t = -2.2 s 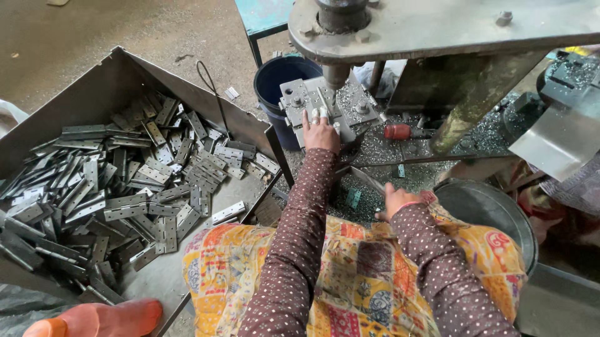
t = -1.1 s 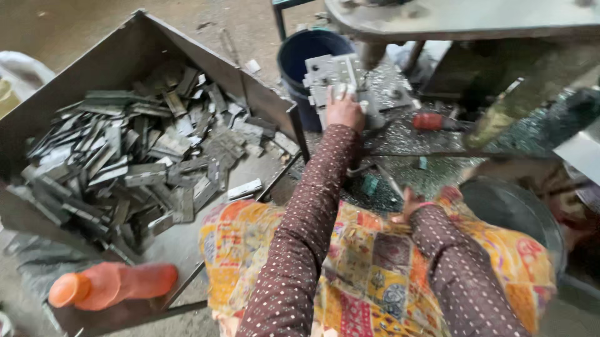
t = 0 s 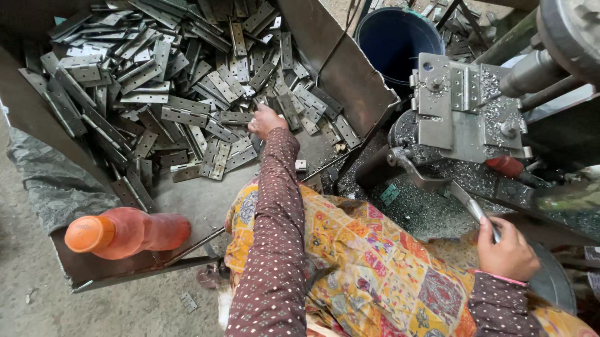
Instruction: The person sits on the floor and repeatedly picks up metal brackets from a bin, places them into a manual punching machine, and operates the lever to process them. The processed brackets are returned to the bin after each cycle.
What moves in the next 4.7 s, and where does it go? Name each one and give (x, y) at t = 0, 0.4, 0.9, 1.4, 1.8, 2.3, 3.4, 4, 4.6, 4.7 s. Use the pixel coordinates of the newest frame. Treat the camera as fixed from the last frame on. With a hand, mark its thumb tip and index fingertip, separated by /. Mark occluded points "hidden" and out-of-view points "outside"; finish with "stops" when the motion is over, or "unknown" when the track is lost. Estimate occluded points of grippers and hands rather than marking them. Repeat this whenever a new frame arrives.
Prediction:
metal machine lever: (469, 203) (471, 204) (471, 202) (477, 205) (478, 206) (443, 211) (452, 214) (441, 214) (473, 204) (479, 202)
steel hinge bracket: (257, 139) (270, 99) (350, 108) (473, 134) (473, 129) (472, 120) (468, 98) (462, 95) (485, 149) (487, 155)
left hand: (277, 118)/(261, 111) (273, 108)/(266, 101) (337, 127)/(335, 105) (452, 160)/(450, 136) (454, 151)/(450, 142) (458, 147)/(451, 139) (458, 126)/(449, 126) (448, 126)/(440, 129) (457, 169)/(463, 153) (452, 169)/(462, 154)
right hand: (486, 223)/(494, 230) (487, 221)/(493, 227) (487, 219)/(494, 220) (487, 219)/(495, 221) (481, 220)/(495, 220) (442, 247)/(462, 237) (443, 258)/(474, 231) (434, 257)/(460, 233) (477, 213)/(488, 214) (479, 215)/(489, 215)

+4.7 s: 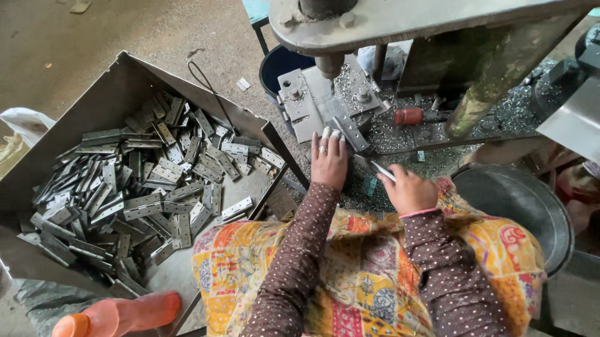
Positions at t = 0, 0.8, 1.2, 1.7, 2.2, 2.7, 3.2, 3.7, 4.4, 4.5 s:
metal machine lever: (377, 168) (374, 173) (379, 173) (380, 183) (378, 179) (378, 189) (377, 179) (386, 173) (378, 171) (378, 173)
steel hinge bracket: (348, 132) (319, 128) (334, 116) (334, 112) (327, 99) (323, 103) (320, 94) (316, 89) stops
left hand: (342, 153)/(341, 139) (324, 149)/(311, 131) (343, 132)/(334, 123) (340, 132)/(337, 134) (336, 127)/(334, 131) (334, 126)/(334, 131) (333, 120)/(332, 128) (285, 133)/(280, 123) (235, 175)/(224, 170) (230, 174)/(221, 170)
right hand: (381, 178)/(393, 173) (380, 180)/(391, 175) (385, 188)/(399, 174) (393, 218)/(407, 192) (392, 221)/(404, 187) (390, 227)/(403, 195) (392, 219)/(406, 193) (391, 189)/(402, 172) (391, 183)/(403, 184) (391, 183)/(403, 184)

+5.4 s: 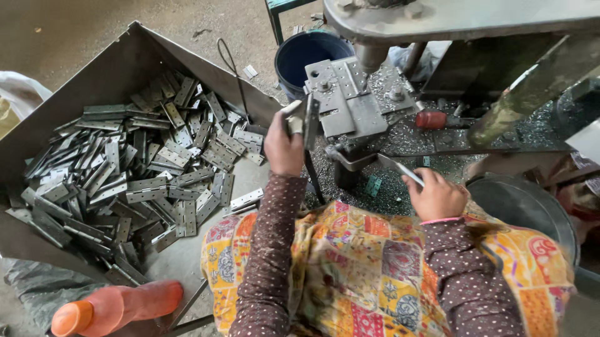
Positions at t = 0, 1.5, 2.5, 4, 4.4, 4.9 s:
metal machine lever: (399, 168) (394, 177) (392, 181) (396, 165) stops
steel hinge bracket: (310, 122) (353, 104) (346, 89) (351, 92) (342, 110) (353, 115)
left hand: (294, 128)/(287, 115) (367, 132)/(359, 137) (355, 117)/(350, 119) (357, 102)/(357, 98) (336, 130)/(328, 114) (363, 139)/(350, 132)
right hand: (406, 176)/(418, 174) (405, 210)/(419, 189) (401, 221)/(415, 198) (401, 176)/(415, 165) (401, 178)/(417, 174) (405, 179)/(418, 176)

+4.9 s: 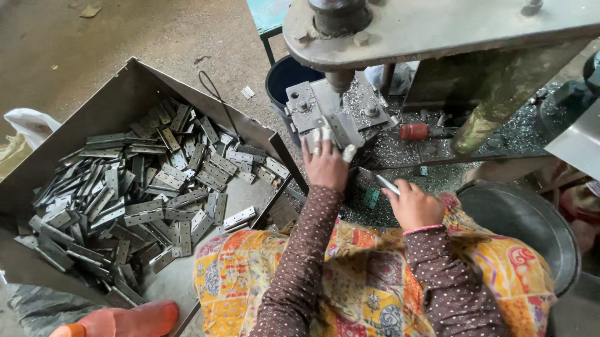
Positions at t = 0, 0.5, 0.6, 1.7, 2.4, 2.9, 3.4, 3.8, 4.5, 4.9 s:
metal machine lever: (380, 181) (379, 191) (379, 193) (377, 181) (382, 195) (379, 183) (384, 181) (386, 184) (376, 182) (377, 182)
steel hinge bracket: (333, 129) (335, 120) (337, 117) (325, 105) (327, 100) stops
steel hinge bracket: hidden hidden hidden hidden hidden hidden hidden (220, 147) (231, 163) (270, 124)
left hand: (344, 152)/(331, 146) (345, 137)/(339, 136) (344, 138)/(338, 132) (337, 133)/(334, 136) (338, 125)/(335, 129) (273, 142)/(265, 134) (224, 177)/(207, 154) (231, 157)/(235, 149) (230, 168)/(228, 162) (275, 155)/(270, 136)
right hand: (387, 190)/(400, 186) (390, 231)/(407, 203) (389, 231)/(404, 198) (392, 217)/(406, 194) (389, 239)/(408, 216) (389, 195)/(404, 188) (405, 194)/(414, 194) (407, 195)/(413, 195) (392, 187)/(401, 190) (392, 188)/(404, 189)

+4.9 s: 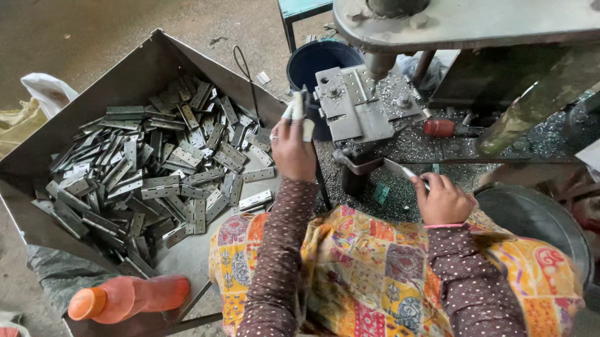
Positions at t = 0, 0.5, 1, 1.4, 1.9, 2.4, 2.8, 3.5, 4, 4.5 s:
metal machine lever: (400, 170) (409, 172) (406, 172) (399, 192) (400, 179) (400, 172) (397, 185) (399, 184) (408, 167) (402, 169)
steel hinge bracket: (300, 105) (356, 128) (368, 113) (366, 112) (362, 102) (356, 95) (355, 90) (355, 86) (385, 129) (341, 111)
left hand: (302, 137)/(299, 117) (348, 145)/(338, 120) (369, 131)/(364, 123) (371, 130)/(364, 126) (367, 126)/(364, 130) (362, 124)/(359, 127) (362, 123)/(360, 126) (360, 110)/(357, 116) (372, 147)/(372, 137) (353, 132)/(355, 120)
right hand: (416, 177)/(427, 179) (414, 176)/(426, 178) (409, 181)/(424, 175) (408, 214)/(426, 212) (411, 216)/(425, 194) (410, 213)/(427, 186) (406, 227)/(420, 194) (412, 215)/(423, 194) (410, 176)/(422, 174) (407, 178)/(421, 172)

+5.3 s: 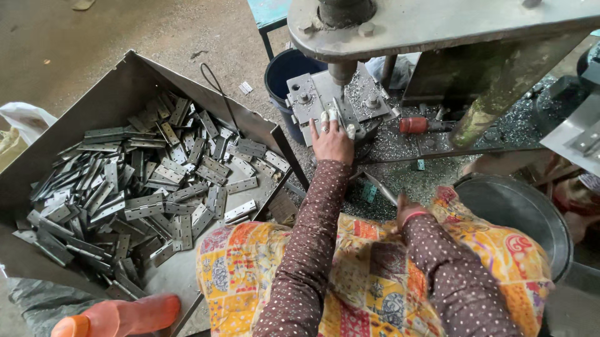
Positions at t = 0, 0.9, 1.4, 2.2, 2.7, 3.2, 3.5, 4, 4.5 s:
steel hinge bracket: (339, 113) (334, 105) (331, 98) (326, 93) stops
steel hinge bracket: hidden hidden hidden hidden (238, 169) (244, 169) (235, 163) (315, 125) (340, 120)
left hand: (344, 132)/(340, 124) (344, 131)/(341, 133) (344, 130)/(340, 136) (314, 130)/(312, 123) (243, 188)/(243, 179) (242, 180)/(242, 172) (243, 176)/(235, 165) (314, 140)/(305, 115) (347, 137)/(340, 125)
right hand: (390, 226)/(407, 198) (394, 219)/(404, 193) (390, 231)/(406, 198) (392, 208)/(406, 191) (395, 191)/(407, 193) (391, 188)/(402, 188) stops

